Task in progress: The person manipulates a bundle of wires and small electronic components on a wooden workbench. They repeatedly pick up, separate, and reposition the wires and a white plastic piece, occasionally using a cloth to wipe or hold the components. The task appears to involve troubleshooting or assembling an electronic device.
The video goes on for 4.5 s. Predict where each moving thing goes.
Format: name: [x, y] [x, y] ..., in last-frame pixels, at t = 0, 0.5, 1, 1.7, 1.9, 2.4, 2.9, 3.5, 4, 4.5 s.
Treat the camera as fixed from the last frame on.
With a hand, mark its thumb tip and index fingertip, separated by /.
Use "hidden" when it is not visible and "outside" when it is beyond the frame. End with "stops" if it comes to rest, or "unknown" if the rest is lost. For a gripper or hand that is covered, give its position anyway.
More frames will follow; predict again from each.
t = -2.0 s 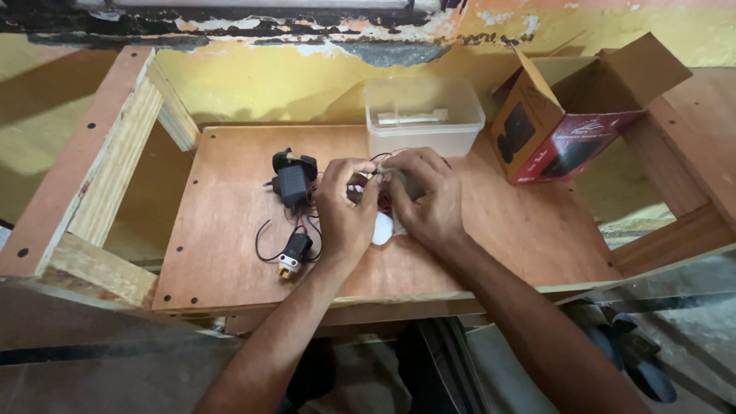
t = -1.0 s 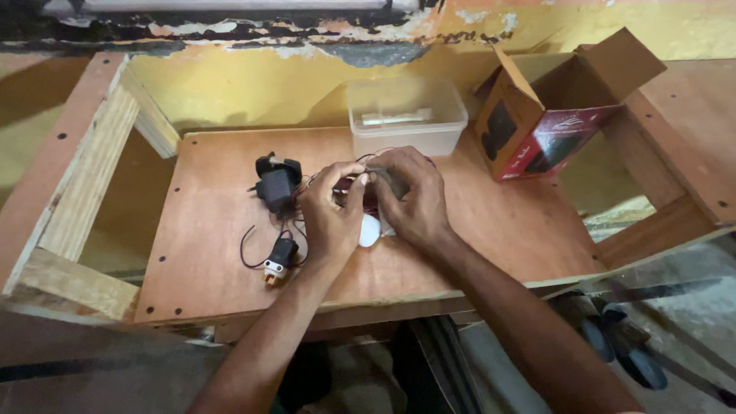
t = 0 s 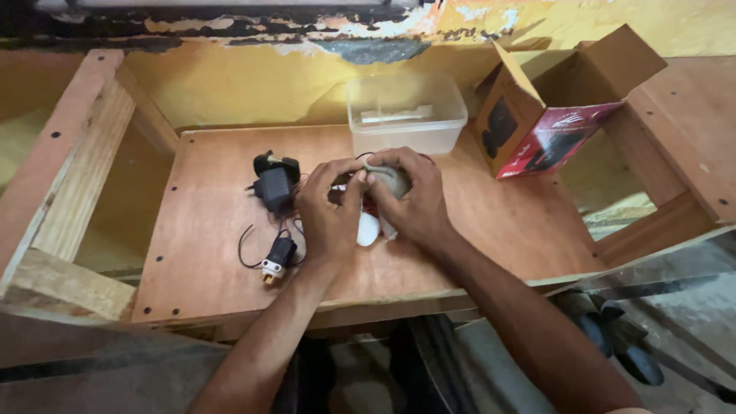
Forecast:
left hand: [362, 175]/[358, 167] [355, 170]/[354, 160] [368, 121]/[370, 106] [371, 89]/[378, 72] [353, 86]/[359, 64] [315, 195]/[318, 178] [330, 158]/[335, 160] [313, 191]/[308, 186] [330, 198]/[326, 183] [331, 178]/[324, 180]
right hand: [371, 180]/[373, 163] [370, 186]/[372, 167] [372, 186]/[374, 166] [375, 186]/[377, 168] [372, 185]/[376, 168] [394, 158]/[394, 148] [392, 158]/[392, 150] [389, 162]/[389, 153] stops

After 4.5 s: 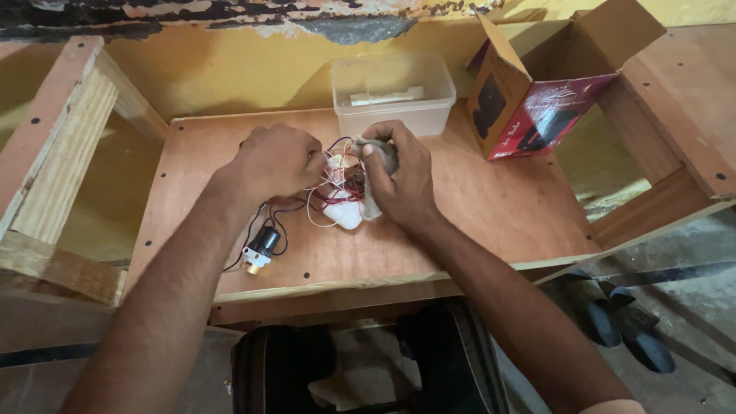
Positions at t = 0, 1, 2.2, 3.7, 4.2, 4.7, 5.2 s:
small white plastic earbud: hidden [335, 122] [348, 138] [351, 141] [355, 140] [355, 139] [348, 138]
left hand: [318, 163]/[313, 165] [333, 137]/[327, 115] [346, 146]/[345, 127] stops
right hand: [369, 147]/[371, 137] [382, 139]/[385, 122] [369, 143]/[367, 131] [353, 157]/[364, 130] [366, 143]/[369, 136] [361, 151]/[369, 146] [359, 153]/[370, 138]

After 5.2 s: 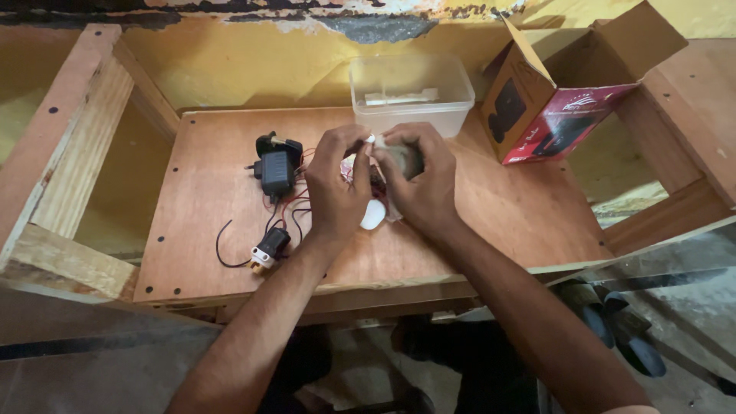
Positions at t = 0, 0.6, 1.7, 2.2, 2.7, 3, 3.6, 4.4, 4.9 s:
grey cloth: [399, 162] [396, 156] [385, 168] [385, 179] [385, 177] [384, 181] [384, 187] stops
left hand: [367, 147]/[365, 133] [369, 154]/[367, 136] [368, 150]/[357, 118] [371, 153]/[357, 123] [366, 153]/[361, 129] [368, 152]/[360, 126] [366, 156]/[355, 132] [376, 158]/[359, 134] [373, 156]/[363, 137]
right hand: [380, 154]/[392, 140] [390, 153]/[400, 129] [384, 151]/[386, 126] [390, 148]/[384, 130] [388, 152]/[386, 135] [390, 147]/[383, 134] stops

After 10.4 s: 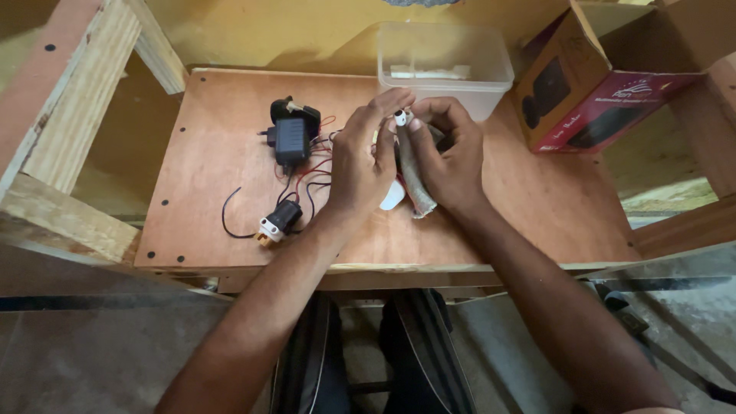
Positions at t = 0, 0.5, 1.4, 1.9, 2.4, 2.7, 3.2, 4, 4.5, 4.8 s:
left hand: [390, 118]/[402, 90] [389, 117]/[403, 87] [398, 127]/[402, 77] [400, 127]/[400, 75] [399, 127]/[402, 75] [400, 130]/[392, 63] [395, 123]/[399, 96] [402, 123]/[395, 103] [389, 124]/[399, 108] [393, 123]/[395, 98]

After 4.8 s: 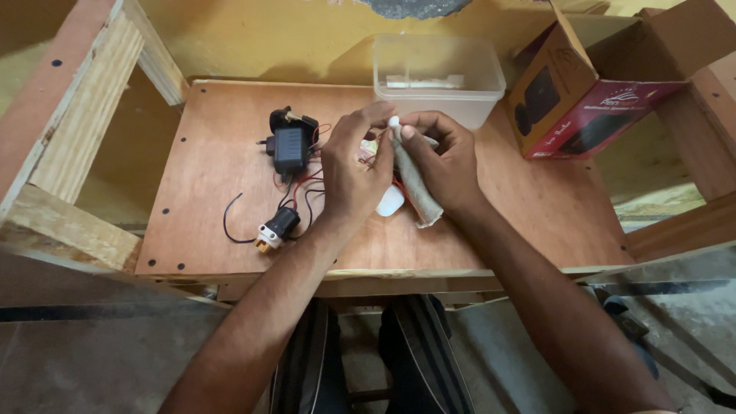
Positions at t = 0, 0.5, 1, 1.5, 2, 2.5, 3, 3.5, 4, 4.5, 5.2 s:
grey cloth: [413, 178] [407, 181] [415, 178] [420, 182] [413, 171] [418, 156] [410, 157] [416, 161] [415, 165] stops
left hand: [388, 132]/[389, 108] [390, 133]/[382, 109] [398, 133]/[396, 113] [405, 135]/[396, 116] [397, 131]/[385, 110] [401, 133]/[388, 116] [394, 134]/[394, 118] [403, 140]/[397, 123] [404, 142]/[395, 121] [404, 140]/[394, 114] [402, 144]/[397, 126]
right hand: [406, 132]/[401, 125] [400, 133]/[396, 123] [408, 127]/[405, 124] [410, 126]/[408, 124] [413, 131]/[411, 113] [429, 122]/[420, 104] [418, 127]/[421, 103] [414, 126]/[407, 112] [414, 128]/[403, 115] [418, 124]/[408, 118] [413, 125]/[401, 115]

